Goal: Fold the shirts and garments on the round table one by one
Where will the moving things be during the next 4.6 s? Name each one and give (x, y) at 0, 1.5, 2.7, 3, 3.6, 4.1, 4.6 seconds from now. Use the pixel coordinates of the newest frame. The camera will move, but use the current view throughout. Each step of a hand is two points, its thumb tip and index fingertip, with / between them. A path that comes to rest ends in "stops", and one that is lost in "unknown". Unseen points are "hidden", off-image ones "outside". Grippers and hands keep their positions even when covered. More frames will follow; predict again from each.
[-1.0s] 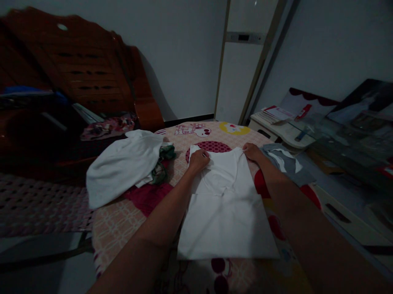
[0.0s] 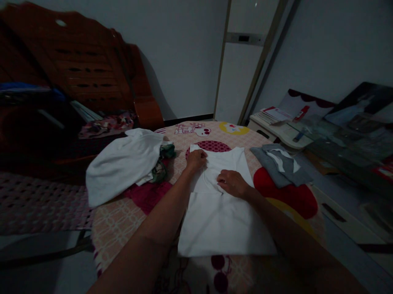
white shirt: (223, 201) (223, 201) (223, 197) (223, 196) (224, 201) (224, 193) (220, 186)
left hand: (203, 161)/(206, 157) (210, 163)/(213, 160) (208, 194)/(206, 189) (209, 200)/(208, 190) (211, 204)/(216, 200) (208, 172)/(214, 169) (205, 160)/(211, 159)
right hand: (219, 184)/(219, 186) (220, 183)/(218, 182) (232, 197)/(235, 191) (231, 199)/(237, 194) (235, 206)/(229, 203) (232, 174)/(232, 173) (227, 160)/(226, 160)

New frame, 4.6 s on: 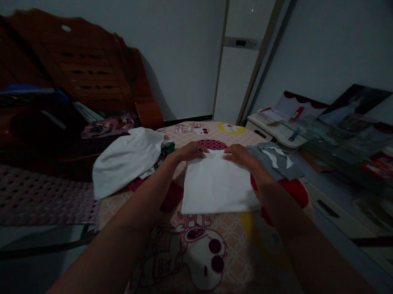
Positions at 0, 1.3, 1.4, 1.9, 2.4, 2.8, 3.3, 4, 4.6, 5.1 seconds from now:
left hand: (203, 157)/(209, 156) (208, 164)/(210, 156) (208, 168)/(209, 159) (193, 176)/(195, 169) (190, 190)/(189, 179) (193, 195)/(192, 178) (184, 197)/(190, 181) (210, 179)/(210, 166) (191, 152)/(189, 147) (191, 151)/(190, 143)
right hand: (224, 157)/(223, 157) (228, 164)/(225, 159) (228, 169)/(226, 162) (249, 182)/(255, 191) (251, 187)/(256, 192) (251, 191)/(255, 193) (254, 195)/(250, 184) (229, 182)/(228, 170) (238, 154)/(236, 153) (235, 147)/(230, 146)

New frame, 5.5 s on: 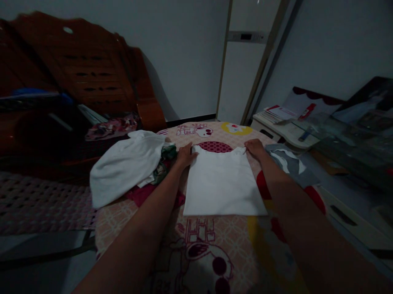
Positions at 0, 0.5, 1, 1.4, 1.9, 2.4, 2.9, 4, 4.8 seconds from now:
white shirt: (222, 183) (222, 182) (222, 181) (225, 183) (225, 191) stops
right hand: (246, 145)/(243, 148) (242, 153)/(247, 152) (242, 155)/(244, 152) (257, 169)/(258, 166) (261, 182)/(257, 180) (259, 186)/(256, 186) (259, 173)/(260, 180) (246, 173)/(255, 180) (250, 169)/(249, 170)

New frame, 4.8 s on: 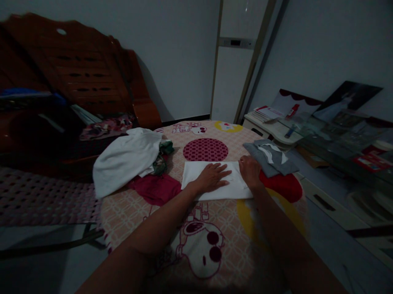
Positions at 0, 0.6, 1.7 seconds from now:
left hand: (228, 184)/(231, 172) (225, 174)/(228, 166) (193, 167)/(192, 163)

